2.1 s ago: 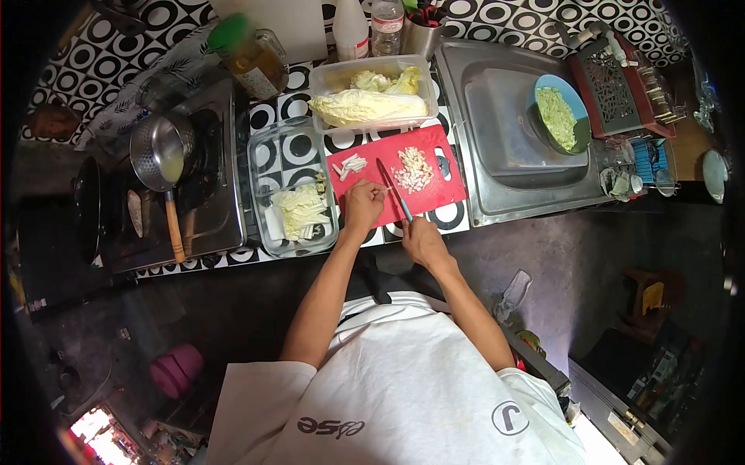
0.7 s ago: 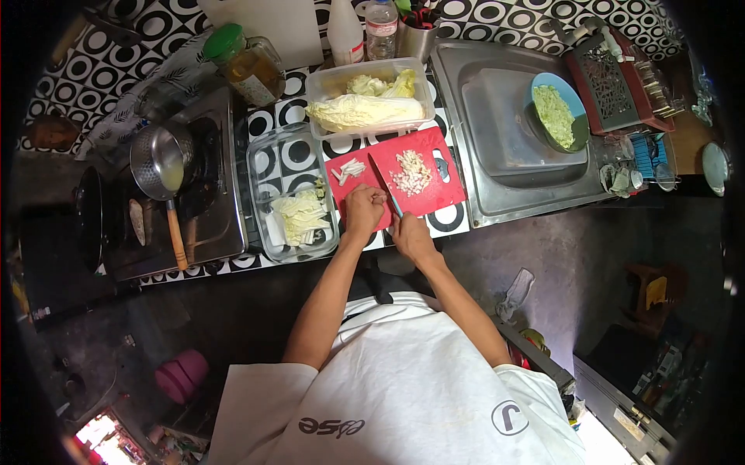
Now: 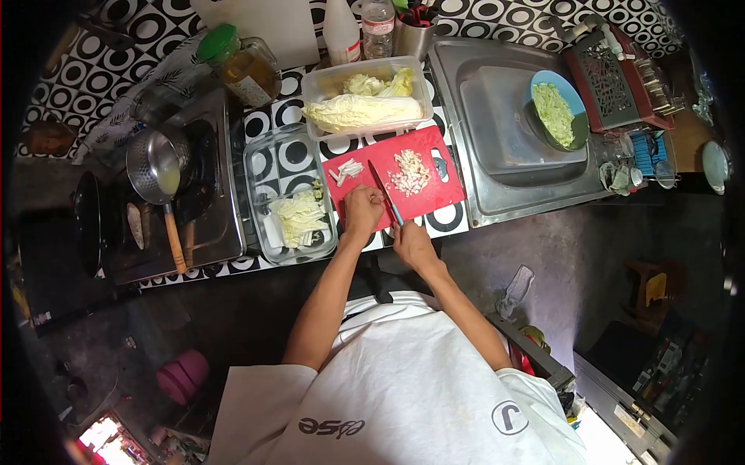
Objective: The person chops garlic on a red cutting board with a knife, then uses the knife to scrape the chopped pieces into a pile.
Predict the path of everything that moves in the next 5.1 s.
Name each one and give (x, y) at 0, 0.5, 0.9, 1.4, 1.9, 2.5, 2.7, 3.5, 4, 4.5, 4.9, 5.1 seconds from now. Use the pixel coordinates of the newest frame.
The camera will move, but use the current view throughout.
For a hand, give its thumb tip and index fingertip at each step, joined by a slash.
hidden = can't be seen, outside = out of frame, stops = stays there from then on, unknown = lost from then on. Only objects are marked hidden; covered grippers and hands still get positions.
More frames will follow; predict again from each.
knife with blue handle: (385, 194) (397, 186) (401, 207) (402, 212) (399, 209) (406, 206) (406, 206) (394, 193) (398, 205) (398, 201) (399, 208) (391, 194)
pale garlic strip: hidden hidden hidden hidden (346, 183) (380, 198) stops
left hand: (378, 197)/(379, 194) (380, 194)/(383, 182) (343, 182)/(342, 172) (343, 188)/(340, 178) (342, 193)/(339, 180) (381, 204)/(383, 197) stops
right hand: (396, 225)/(403, 234) (408, 218)/(416, 226) (421, 234)/(429, 238) (419, 243)/(425, 248) (417, 239)/(424, 245) (421, 235)/(427, 246) (420, 238)/(428, 248) (408, 222)/(417, 234) (412, 237)/(420, 244) (411, 231)/(421, 243) (411, 240)/(421, 246) (406, 227)/(415, 231)

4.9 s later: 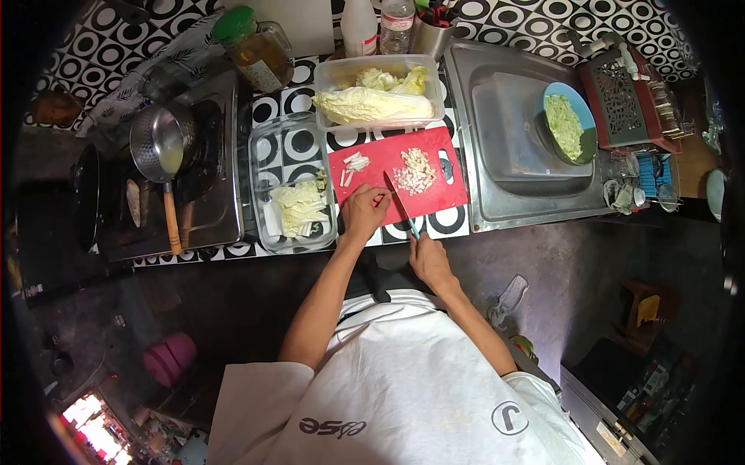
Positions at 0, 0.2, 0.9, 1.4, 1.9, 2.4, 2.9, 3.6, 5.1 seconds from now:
knife with blue handle: (402, 206) (395, 191) (397, 202) (396, 198) (395, 187) (403, 207) (405, 205) (410, 198) (399, 192)
pale garlic strip: (342, 178) (342, 178) (342, 178) (342, 178) (342, 178) hidden hidden (392, 192) (389, 193)
left hand: (389, 197)/(386, 194) (387, 198)/(386, 193) (389, 197)/(386, 192) (389, 197)/(385, 193) (386, 198)/(385, 192) (352, 186)/(349, 173) (350, 190)/(347, 180) (388, 198)/(390, 193) (388, 197)/(393, 190)
right hand: (411, 239)/(420, 246) (407, 226)/(416, 231) (409, 235)/(419, 242) (407, 231)/(415, 240) (405, 219)/(413, 227) (417, 237)/(424, 245) (416, 237)/(423, 246) (420, 228)/(427, 242) (409, 225)/(416, 234)

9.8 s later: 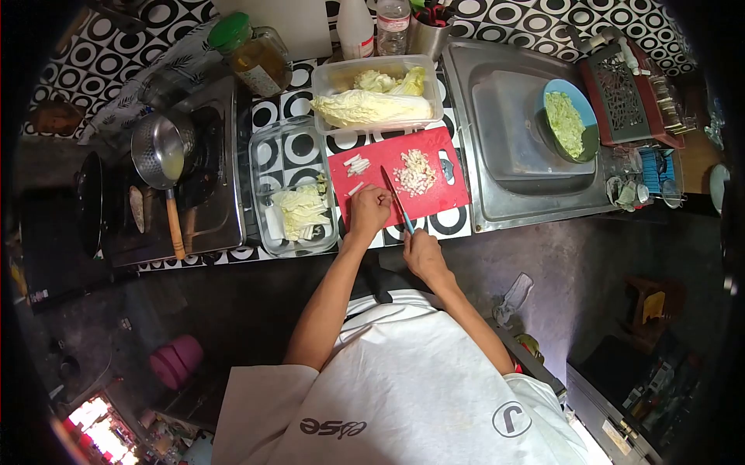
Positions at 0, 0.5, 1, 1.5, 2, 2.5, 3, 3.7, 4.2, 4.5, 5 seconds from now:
knife with blue handle: (397, 200) (402, 188) (400, 197) (406, 193) (405, 196) (395, 182) (404, 202) (400, 195) (395, 191) (395, 187) (395, 195)
pale garlic strip: (355, 188) (355, 188) (371, 186) (362, 189) (390, 196) stops
left hand: (389, 198)/(388, 195) (389, 197)/(389, 194) (379, 187)/(378, 177) (359, 204)/(359, 190) (385, 200)/(392, 193) stops
right hand: (406, 233)/(414, 244) (411, 219)/(419, 226) (409, 227)/(417, 239) (414, 223)/(421, 236) (413, 227)/(421, 241) (406, 215)/(414, 222) (412, 236)/(419, 244) (406, 228)/(414, 237) (406, 225)/(414, 230) (403, 220)/(410, 229) (407, 231)/(415, 236)

